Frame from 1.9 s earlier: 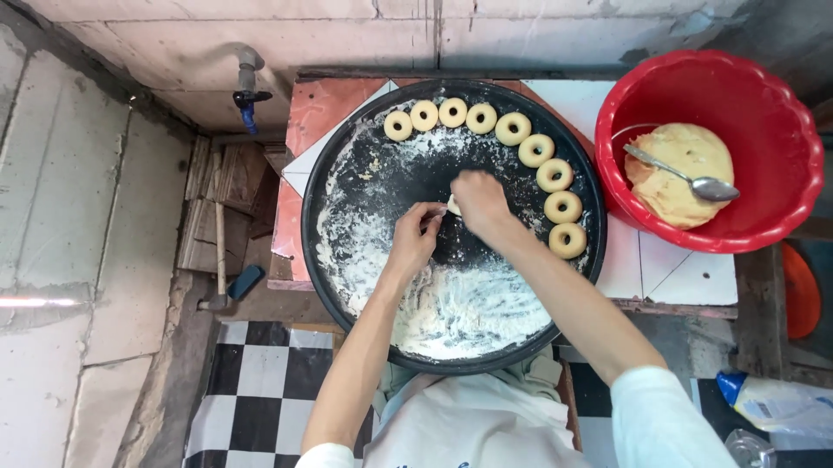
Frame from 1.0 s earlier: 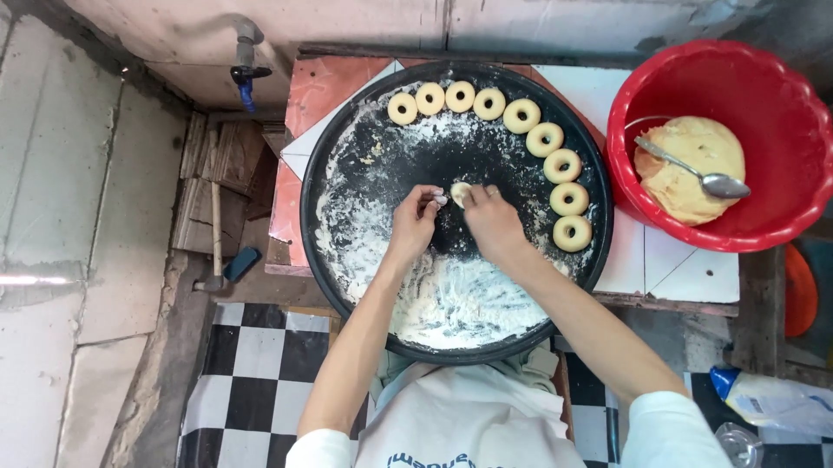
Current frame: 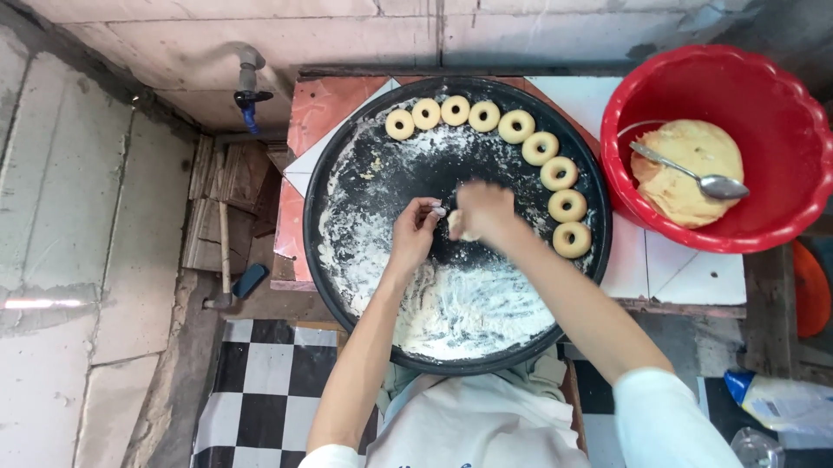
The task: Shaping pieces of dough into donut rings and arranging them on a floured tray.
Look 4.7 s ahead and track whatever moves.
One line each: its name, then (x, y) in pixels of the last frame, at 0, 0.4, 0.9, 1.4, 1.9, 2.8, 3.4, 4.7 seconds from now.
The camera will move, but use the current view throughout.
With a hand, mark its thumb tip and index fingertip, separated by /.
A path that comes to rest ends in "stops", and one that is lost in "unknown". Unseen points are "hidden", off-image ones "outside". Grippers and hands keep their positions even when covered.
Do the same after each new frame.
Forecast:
small piece of pale dough: (456, 225) (450, 200) (439, 214) (450, 220) (447, 202) (461, 212) (459, 209) (473, 191)
left hand: (434, 214)/(439, 204) (432, 211)/(434, 201) (423, 209)/(428, 200) (421, 207)/(428, 200) (426, 213)/(430, 208) (424, 213)/(432, 208) (437, 217)/(442, 211) (473, 204)/(470, 197)
right hand: (456, 237)/(469, 218) (455, 219)/(449, 203) (443, 208)/(451, 199) (451, 227)/(453, 222) (457, 203)/(449, 200) (456, 232)/(469, 204) (467, 213)/(465, 212) (574, 225)/(578, 223)

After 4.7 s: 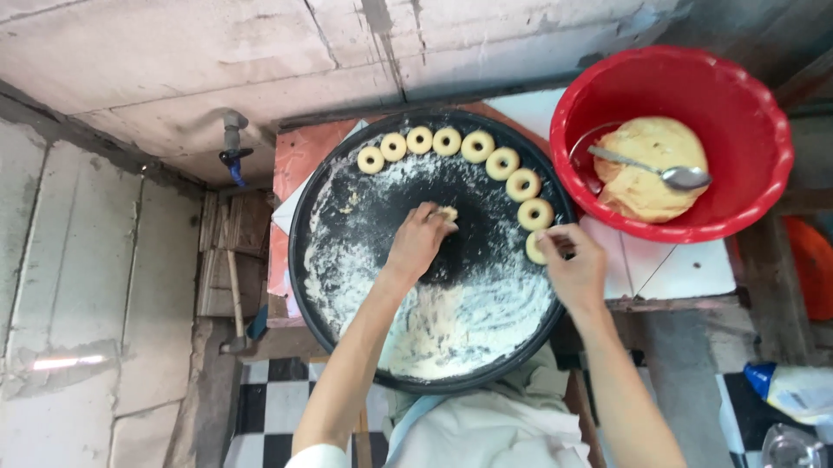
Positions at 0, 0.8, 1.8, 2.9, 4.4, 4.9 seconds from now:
small piece of pale dough: (446, 214) (436, 238) (446, 238) (439, 263) (409, 237) (417, 236)
left hand: (448, 227)/(445, 220) (443, 237)/(432, 235) (435, 259)/(438, 246) (428, 286)/(435, 277) (405, 249)/(400, 232) (422, 232)/(414, 222)
right hand: (540, 239)/(543, 236) (566, 244)/(592, 227) (566, 249)/(593, 227) stops

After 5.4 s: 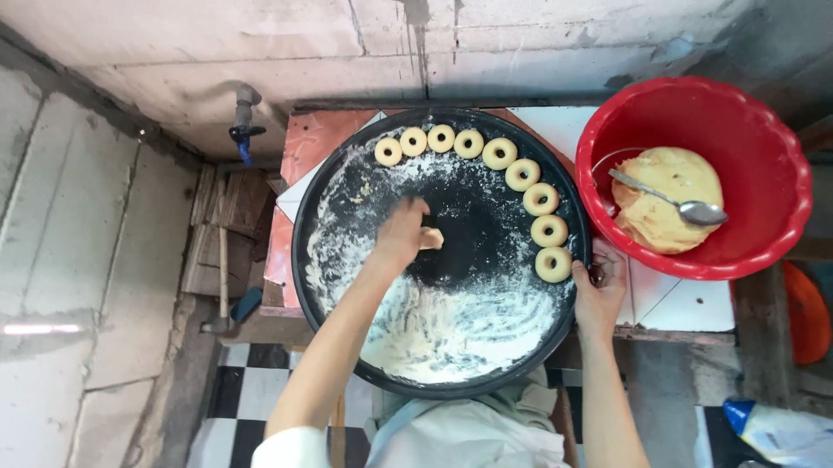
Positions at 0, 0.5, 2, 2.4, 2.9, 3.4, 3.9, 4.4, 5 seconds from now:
small piece of pale dough: (431, 238) (434, 226) (431, 224) (451, 262) (458, 257) (468, 237) (460, 243) (451, 245) (446, 235)
left hand: (439, 245)/(426, 215) (422, 253)/(428, 236) (434, 229)/(431, 217) (440, 278)/(444, 246) (453, 252)/(451, 248) (432, 252)/(431, 250) (438, 267)/(435, 263) (431, 250)/(428, 244) (430, 247)/(429, 249)
right hand: (573, 262)/(600, 243) (573, 263)/(597, 244) (574, 261)/(597, 241) (576, 260)/(601, 240) (521, 289)/(517, 254) (467, 254)/(472, 230) (455, 246)/(464, 193) (465, 258)/(461, 251) (451, 234)/(451, 234)

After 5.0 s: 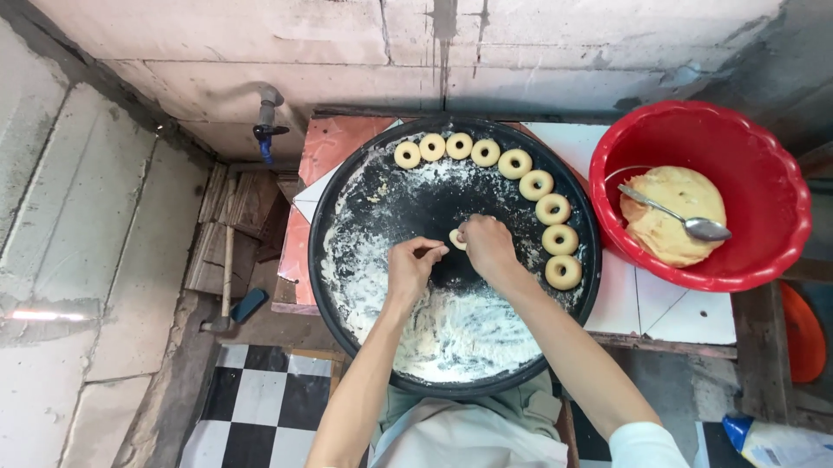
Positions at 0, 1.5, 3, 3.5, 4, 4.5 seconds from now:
left hand: (444, 249)/(443, 250) (439, 251)/(450, 243) (421, 229)/(422, 208) (385, 218)/(402, 229) (487, 224)/(474, 226) (492, 222)/(483, 219)
right hand: (463, 237)/(463, 237) (469, 238)/(471, 234) (441, 288)/(439, 254) (412, 227)/(419, 191) (411, 282)/(418, 263) (395, 251)/(397, 221)

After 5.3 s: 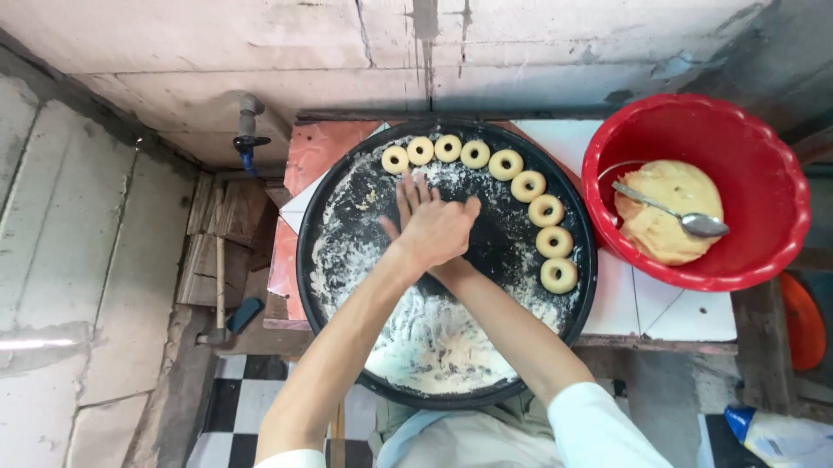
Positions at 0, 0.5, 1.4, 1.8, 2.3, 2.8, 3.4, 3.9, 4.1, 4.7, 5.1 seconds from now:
small piece of pale dough: hidden hidden (449, 275) (446, 270) (443, 264) (454, 231) (461, 223) (456, 222) (454, 222) (445, 189) (452, 247)
left hand: (458, 220)/(454, 213) (464, 241)/(459, 232) (441, 224)/(464, 214) (433, 204)/(456, 184) (446, 209)/(442, 214) (468, 204)/(469, 198) (418, 224)/(434, 197) (479, 225)/(447, 183) (482, 194)/(456, 150) (491, 203)/(450, 152) (499, 291)/(471, 234)
right hand: (389, 271)/(388, 244) (386, 276)/(388, 240) (446, 288)/(436, 265) (415, 217)/(424, 186) (411, 305)/(420, 259) (407, 242)/(416, 224) (417, 202)/(424, 171) (541, 269)/(533, 253) (546, 268)/(534, 254) (556, 263)/(541, 252) (551, 262)/(536, 252)

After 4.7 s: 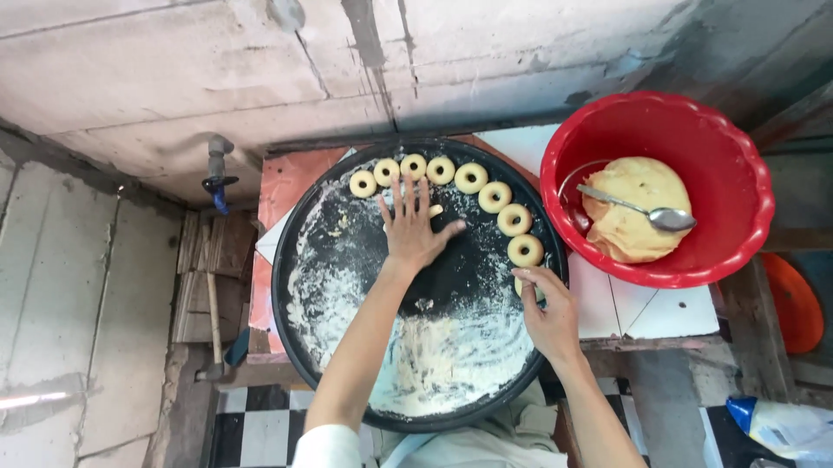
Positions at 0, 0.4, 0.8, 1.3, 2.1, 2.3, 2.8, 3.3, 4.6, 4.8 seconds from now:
small piece of pale dough: (420, 213) (429, 270) (432, 267) (433, 281) (419, 272) (417, 278) (424, 273) (423, 259) hidden hidden
left hand: (465, 224)/(423, 177) (477, 311)/(449, 255) (479, 307)/(461, 249) (412, 289)/(409, 275) (424, 284)/(417, 257) (414, 275)/(413, 248) (417, 274)/(417, 267) (405, 268)/(397, 258) (374, 286)/(379, 261) (371, 286)/(377, 260)
right hand: (527, 280)/(512, 270) (523, 280)/(506, 271) (519, 285)/(507, 276) (463, 285)/(460, 275) (431, 278)/(418, 259) (443, 275)/(434, 249) (432, 281)/(431, 265) (428, 269)/(432, 257) (365, 205)/(373, 170) (373, 240)/(380, 205)

